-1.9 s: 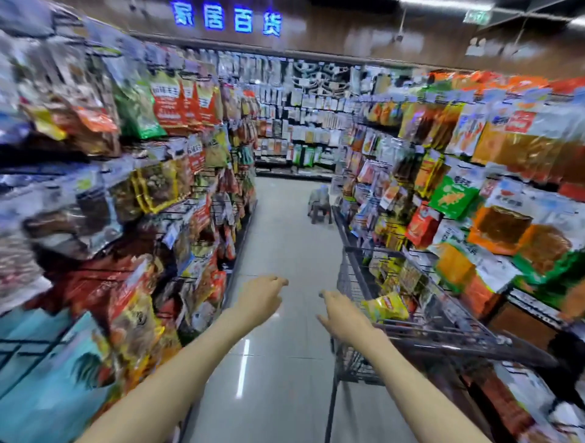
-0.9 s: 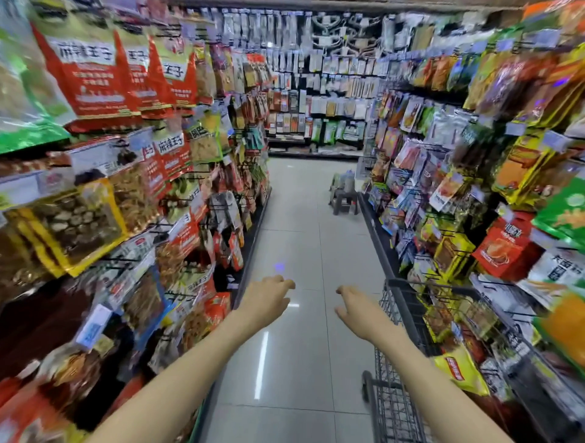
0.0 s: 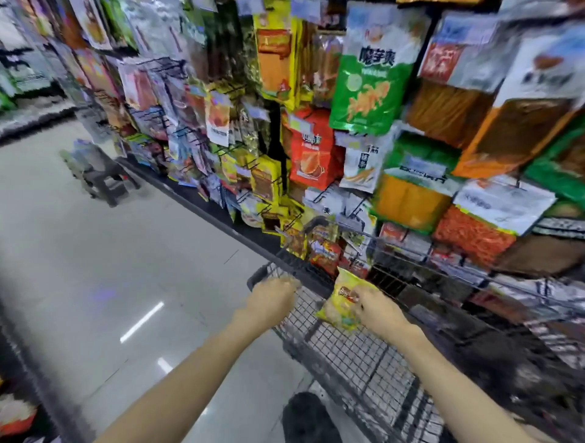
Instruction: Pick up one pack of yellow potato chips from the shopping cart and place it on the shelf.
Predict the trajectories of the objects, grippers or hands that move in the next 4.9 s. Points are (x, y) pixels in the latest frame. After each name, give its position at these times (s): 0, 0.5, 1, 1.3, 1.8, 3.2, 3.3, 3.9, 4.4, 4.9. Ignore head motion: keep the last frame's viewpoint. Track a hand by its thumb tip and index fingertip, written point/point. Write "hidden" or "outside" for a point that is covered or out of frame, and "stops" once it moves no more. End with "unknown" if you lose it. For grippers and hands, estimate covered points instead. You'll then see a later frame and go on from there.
yellow Lay's chip bag: (346, 300) (346, 300) (346, 300) (352, 296) (351, 299) outside outside hidden hidden hidden
left hand: (288, 295)/(299, 284) (323, 278)/(331, 273) (324, 314)/(322, 304) (335, 313)/(329, 301) (337, 311)/(335, 295) outside outside unknown
right hand: (354, 305)/(353, 295) (374, 282)/(372, 275) (362, 315)/(365, 311) (356, 300)/(363, 303) (353, 307)/(367, 302) outside outside unknown

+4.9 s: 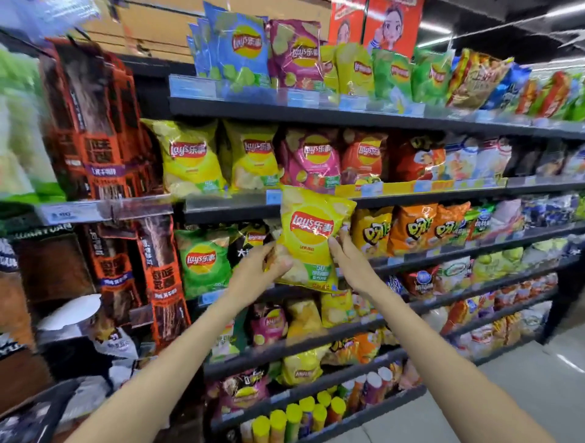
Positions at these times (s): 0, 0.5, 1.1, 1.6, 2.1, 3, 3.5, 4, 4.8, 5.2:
yellow Lay's chip bag: (310, 237) (273, 168) (260, 152) (266, 156) stops
yellow Lay's chip bag: (188, 158) (188, 158) (188, 158) (188, 158) (188, 158) (190, 157) (194, 157) (198, 158) (203, 158) (203, 158)
left hand: (291, 256)/(281, 246) (260, 182)/(250, 182) (250, 168)/(234, 165) (261, 180)/(238, 162) (249, 181)/(234, 159) (185, 162)/(150, 147) (186, 163)/(163, 140) (189, 170)/(162, 139) (203, 236)/(200, 223) (212, 276)/(188, 257)
right hand: (328, 231)/(329, 221) (287, 155)/(281, 158) (267, 143)/(271, 140) (272, 155)/(277, 146) (277, 160)/(292, 134) (204, 178)/(205, 141) (201, 181)/(210, 139) (213, 187)/(223, 146) (246, 248)/(234, 244) (227, 258)/(222, 251)

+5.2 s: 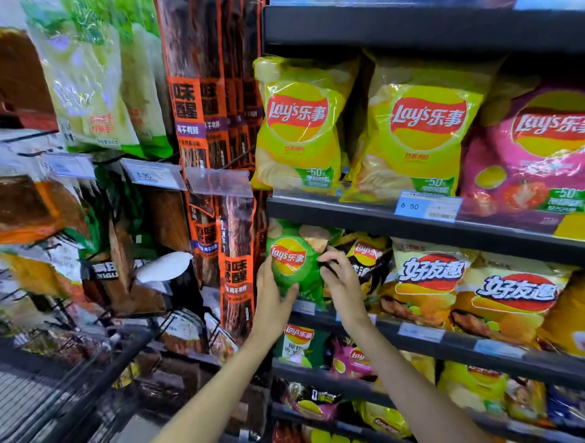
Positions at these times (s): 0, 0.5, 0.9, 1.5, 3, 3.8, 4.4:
left hand: (294, 287)/(273, 253) (309, 294)/(291, 254) (344, 277)/(352, 243) (358, 285)/(360, 242) outside outside outside
right hand: (318, 273)/(313, 262) (321, 264)/(321, 241) (396, 290)/(393, 261) (392, 317)/(402, 261) outside outside outside

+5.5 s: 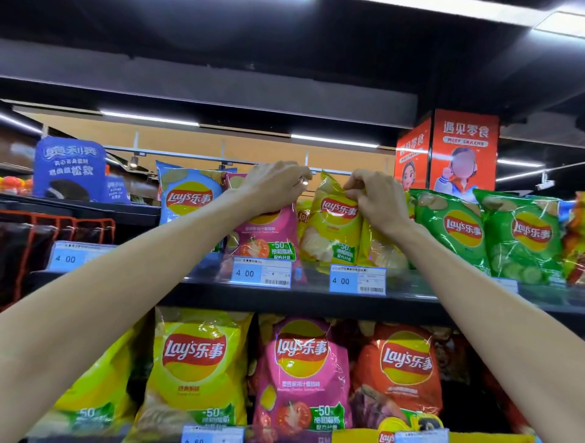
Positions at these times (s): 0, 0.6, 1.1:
small yellow Lay's chip bag: (333, 222) (342, 211) (329, 232)
left hand: (306, 177)/(312, 170) (307, 176)/(312, 169) (326, 185)/(317, 180)
right hand: (347, 190)/(345, 188) (362, 178)/(358, 175) (335, 193)/(332, 189)

